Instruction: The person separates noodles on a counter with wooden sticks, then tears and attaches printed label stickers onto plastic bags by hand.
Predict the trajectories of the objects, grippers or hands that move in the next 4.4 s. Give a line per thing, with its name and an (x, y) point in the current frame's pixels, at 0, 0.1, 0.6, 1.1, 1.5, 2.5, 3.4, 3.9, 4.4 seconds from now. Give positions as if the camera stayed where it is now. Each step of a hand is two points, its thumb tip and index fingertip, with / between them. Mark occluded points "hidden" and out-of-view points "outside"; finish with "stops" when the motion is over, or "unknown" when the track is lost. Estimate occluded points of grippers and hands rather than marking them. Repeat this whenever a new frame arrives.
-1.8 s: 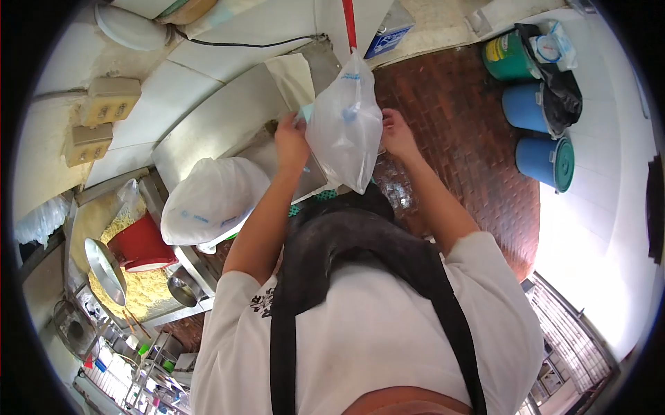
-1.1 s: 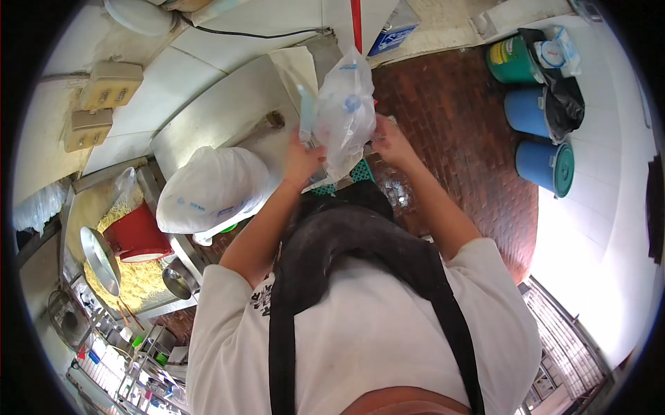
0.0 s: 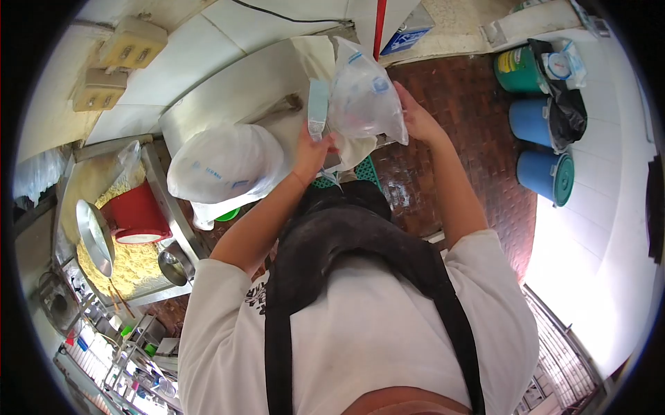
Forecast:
light blue label backing strip: (317, 119) (312, 115) (330, 121) (278, 168) (256, 208) (179, 281) (172, 169) (177, 171) (162, 171)
white printed label sticker: hidden hidden hidden hidden (258, 201) (276, 198) (270, 197) (246, 202) (222, 198)
left hand: (334, 134)/(321, 116) (330, 124)/(319, 109) (352, 131)/(344, 126) (280, 175)/(292, 170) (258, 217)/(269, 202) (156, 239)/(120, 211) (193, 185)/(172, 172) (195, 190)/(173, 170) (183, 180)/(171, 171)
right hand: (387, 118)/(394, 84) (389, 125)/(401, 96) (366, 136)/(373, 115) (302, 203)/(299, 189) (273, 209)/(267, 195) (295, 197)/(296, 187) (283, 198)/(285, 193) (263, 205)/(263, 199) (234, 201)/(231, 198)

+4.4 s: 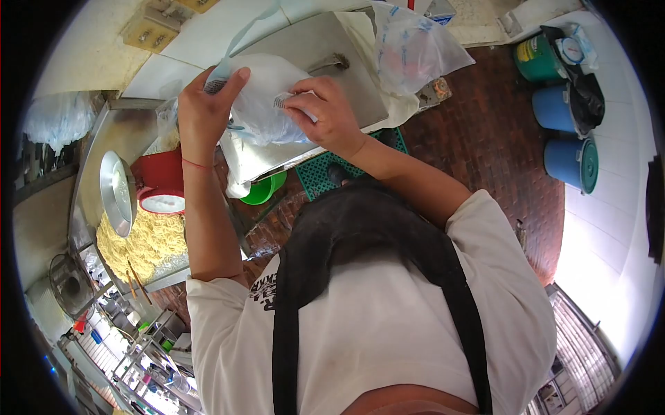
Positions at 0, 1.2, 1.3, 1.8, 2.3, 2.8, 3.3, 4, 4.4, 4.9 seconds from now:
light blue label backing strip: (223, 68) (219, 72) (223, 71) (171, 65) (126, 77) (389, 39) (367, 25) (371, 62) (372, 62) (378, 73)
clear plastic bag with blue print: (268, 99) (273, 100) (278, 102) (270, 86) (268, 78) (432, 111) (415, 44) (409, 63) (418, 60) (422, 56)
white printed label sticker: (283, 102) (279, 94) (286, 96) (335, 89) (400, 87) (472, 94) hidden hidden hidden hidden
left hand: (247, 72)/(229, 76) (242, 76)/(226, 77) (245, 81)/(229, 82) (162, 59)/(161, 46) (103, 58)/(141, 12) (403, 57)/(408, 63) (380, 33)/(374, 34) (376, 61)/(366, 55) (402, 76)/(387, 67) (385, 77)/(382, 76)
right hand: (292, 113)/(291, 103) (306, 78)/(325, 60) (319, 82)/(336, 65) (342, 86)/(344, 75) (382, 50)/(361, 54) (460, 38)/(434, 29) (432, 36)/(435, 30) (420, 51)/(420, 47) (421, 78)/(416, 46) (445, 101)/(437, 95)

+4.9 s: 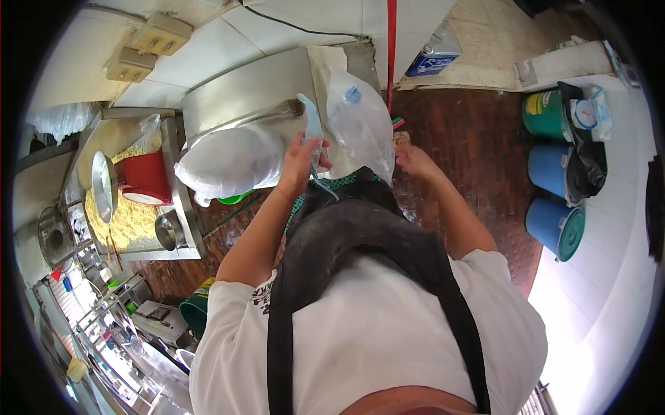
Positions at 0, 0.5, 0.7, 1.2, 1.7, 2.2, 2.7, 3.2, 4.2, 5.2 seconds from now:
light blue label backing strip: (313, 135) (264, 162) (237, 193) (206, 211) (210, 213) (214, 220) (165, 182) (178, 126) (179, 129) (144, 156)
clear plastic bag with blue print: (229, 163) (229, 163) (229, 163) (229, 163) (229, 163) (229, 163) (229, 163) (235, 150) (235, 140) (211, 161)
white printed label sticker: hidden hidden hidden (207, 220) (211, 225) (209, 229) (226, 212) (217, 175) (226, 157) hidden
left hand: (316, 141)/(318, 136) (254, 168)/(263, 167) (226, 200)/(236, 186) (205, 224)/(212, 212) (215, 230)/(217, 223) (217, 234)/(219, 224) (169, 198)/(164, 177) (193, 143)/(191, 135) (197, 145)/(196, 138) (155, 159)/(154, 149)
right hand: (396, 161)/(392, 151) (291, 195)/(291, 182) (244, 215)/(236, 207) (212, 233)/(203, 224) (210, 234)/(205, 226) (211, 231)/(214, 228) (234, 209)/(233, 203) (224, 185)/(227, 178) (223, 180)/(252, 142) (255, 174)/(274, 150)

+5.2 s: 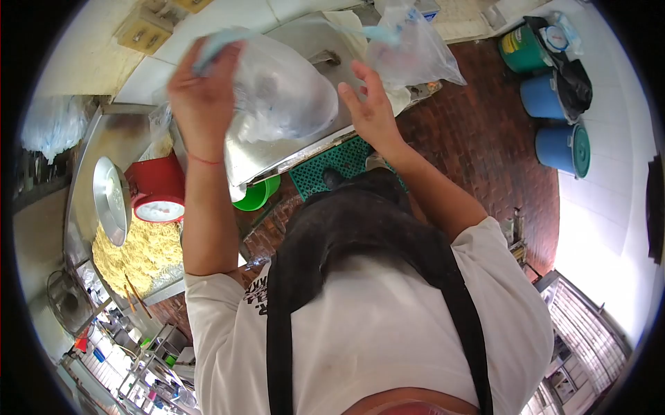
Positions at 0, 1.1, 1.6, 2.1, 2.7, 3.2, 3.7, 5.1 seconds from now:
light blue label backing strip: (216, 47) (374, 36) (359, 43) (357, 51) (367, 58) (373, 53) (360, 59) (321, 100)
clear plastic bag with blue print: (279, 88) (484, 78) (408, 66) (416, 50) (402, 50) (401, 44) (401, 50) (394, 50)
left hand: (236, 46)/(232, 38) (390, 46)/(389, 51) (369, 45)/(368, 47) (366, 54)/(355, 49) (385, 66)/(371, 58) (388, 56)/(373, 49) (371, 64)/(368, 65) (274, 130)/(303, 107)
right hand: (342, 88)/(354, 65) (452, 31)/(435, 29) (415, 38)/(418, 39) (424, 47)/(425, 34) (421, 68)/(416, 49) (402, 73)/(399, 45) (418, 75)/(422, 52) (338, 89)/(336, 80)

